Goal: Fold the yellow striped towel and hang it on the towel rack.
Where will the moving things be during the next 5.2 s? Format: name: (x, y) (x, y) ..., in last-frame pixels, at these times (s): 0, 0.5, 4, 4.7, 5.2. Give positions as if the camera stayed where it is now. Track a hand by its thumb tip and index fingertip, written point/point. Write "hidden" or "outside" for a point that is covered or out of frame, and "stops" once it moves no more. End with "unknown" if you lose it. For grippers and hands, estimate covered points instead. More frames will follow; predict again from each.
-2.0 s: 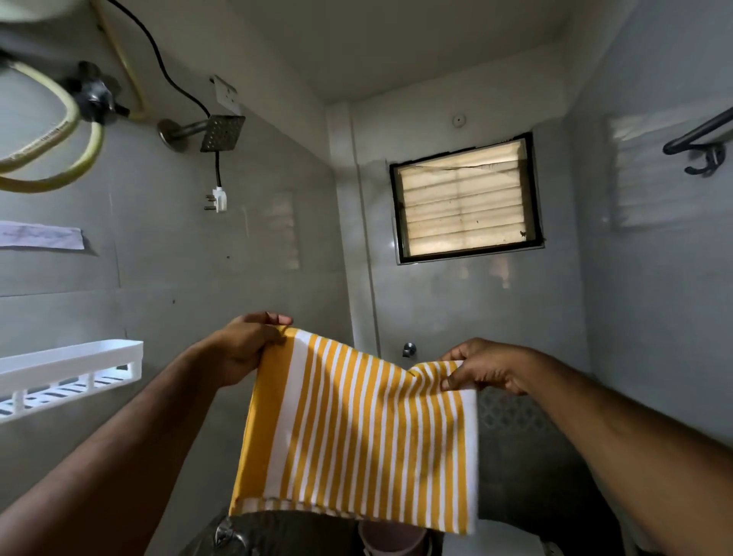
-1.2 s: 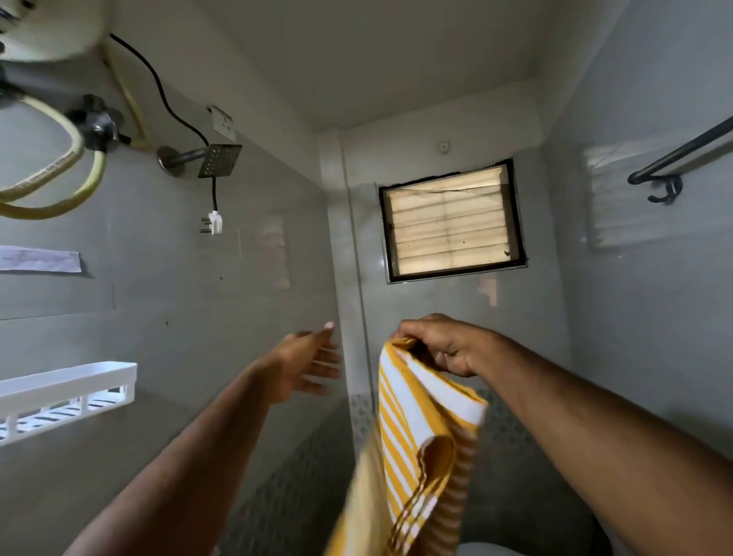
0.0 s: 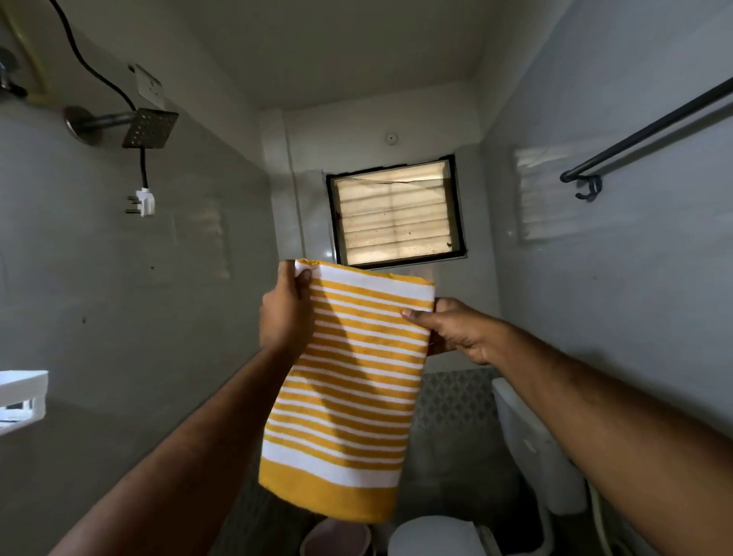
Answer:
yellow and white striped towel: (349, 390) (464, 337) (614, 193) (608, 199) (587, 213)
left hand: (302, 270)/(300, 279) (392, 246)/(397, 251) (599, 139)/(601, 165) (584, 143)/(587, 151) (548, 174)/(541, 181)
right hand: (400, 313)/(400, 315) (493, 230)/(489, 240) (615, 119)/(656, 128) (599, 135)/(647, 116) (561, 169)/(586, 144)

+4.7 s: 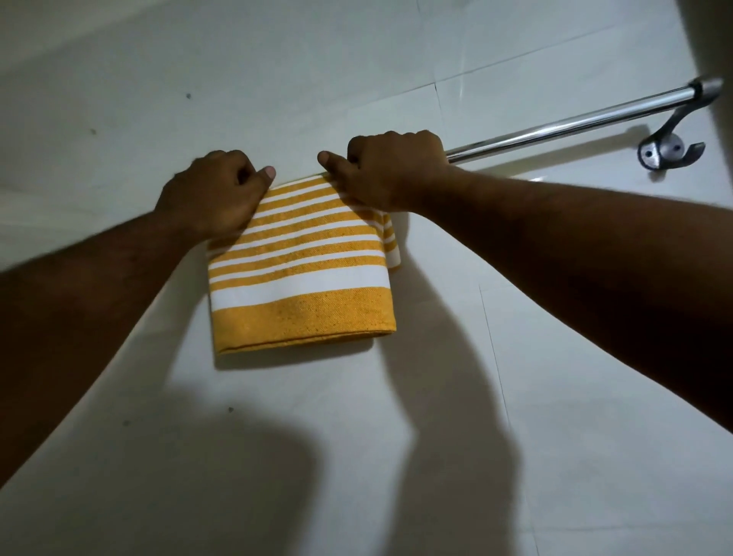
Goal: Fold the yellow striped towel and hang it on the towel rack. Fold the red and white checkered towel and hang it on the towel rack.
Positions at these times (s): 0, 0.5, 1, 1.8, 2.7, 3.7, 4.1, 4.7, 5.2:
yellow and white striped towel: (302, 266) (326, 276) (340, 256) hidden hidden hidden hidden hidden hidden
left hand: (274, 164)/(255, 186) (235, 182)/(199, 201) unknown
right hand: (325, 151)/(359, 163) (279, 179)/(297, 160) unknown

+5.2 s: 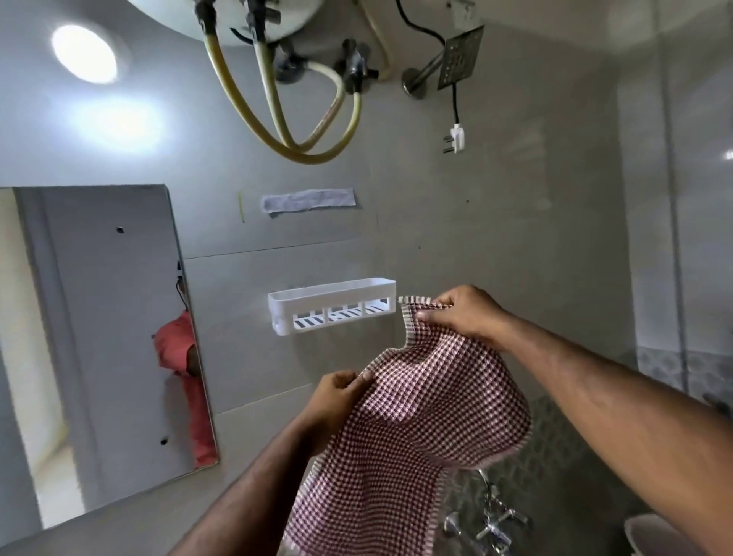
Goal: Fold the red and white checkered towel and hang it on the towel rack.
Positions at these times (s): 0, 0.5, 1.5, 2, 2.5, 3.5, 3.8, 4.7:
red and white checkered towel: (407, 424) (403, 453) (449, 408) (446, 461) (404, 459) (412, 453) (404, 449) (393, 403)
left hand: (373, 373)/(374, 396) (384, 350)/(382, 363) (435, 418)/(425, 421) (374, 358)/(378, 376) (402, 347)/(407, 353) (380, 351)/(401, 354) (387, 349)/(403, 353) (307, 346)/(297, 351)
right hand: (418, 316)/(428, 321) (392, 378)/(387, 381) (460, 295)/(462, 306) (486, 321)/(489, 325) (406, 348)/(400, 346) (389, 352)/(392, 356) (389, 347)/(395, 353) (414, 339)/(412, 318)

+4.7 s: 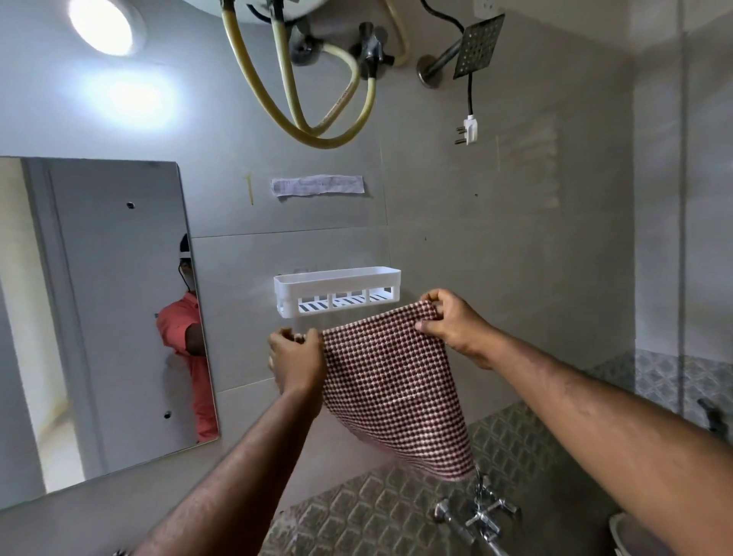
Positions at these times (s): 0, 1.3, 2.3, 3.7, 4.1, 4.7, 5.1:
red and white checkered towel: (395, 387) (419, 432) (429, 403) hidden hidden hidden hidden
left hand: (311, 329)/(301, 334) (387, 356)/(388, 363) (415, 324)/(419, 321) outside unknown
right hand: (417, 327)/(417, 307) (417, 354)/(413, 351) (461, 353)/(459, 348) unknown

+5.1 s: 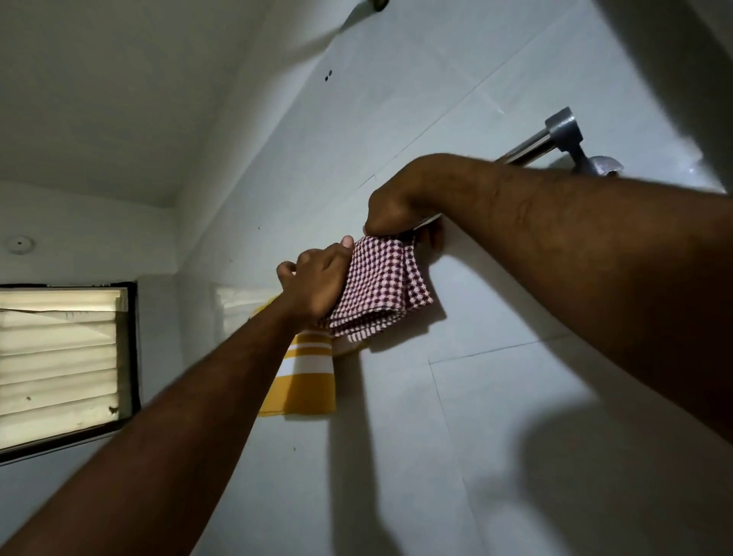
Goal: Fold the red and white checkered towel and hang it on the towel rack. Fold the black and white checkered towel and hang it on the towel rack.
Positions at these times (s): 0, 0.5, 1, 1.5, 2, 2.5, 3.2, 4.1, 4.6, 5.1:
red and white checkered towel: (380, 284) (362, 296) (319, 312) hidden hidden hidden hidden hidden hidden hidden
left hand: (344, 236)/(355, 251) (310, 234)/(310, 257) outside unknown
right hand: (374, 228)/(396, 243) (330, 224)/(359, 206) outside unknown

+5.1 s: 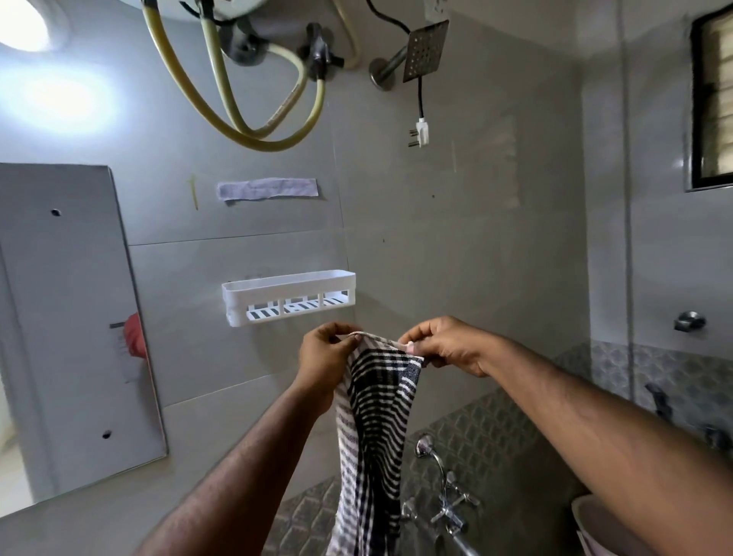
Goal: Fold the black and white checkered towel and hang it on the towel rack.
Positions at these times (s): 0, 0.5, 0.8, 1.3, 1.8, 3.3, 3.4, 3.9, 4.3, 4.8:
black and white checkered towel: (373, 436) (393, 438) (406, 433) (412, 449) (452, 387) (514, 366) (512, 366) (499, 367) (479, 490) (437, 455)
left hand: (360, 338)/(361, 334) (375, 332)/(379, 345) (393, 341)/(392, 354) (407, 371)/(392, 368) (381, 405)/(373, 409) (448, 390)/(446, 381) (477, 395)/(462, 384) (444, 376)/(449, 365) (392, 337)/(405, 366) (434, 350)/(450, 351)
right hand: (409, 354)/(401, 350) (382, 330)/(382, 344) (390, 298)/(389, 312) (399, 371)/(406, 367) (471, 299)/(477, 309) (509, 251)/(513, 269) (506, 251)/(509, 268) (522, 245)/(531, 264) (505, 348)/(507, 350) (446, 332)/(432, 324)

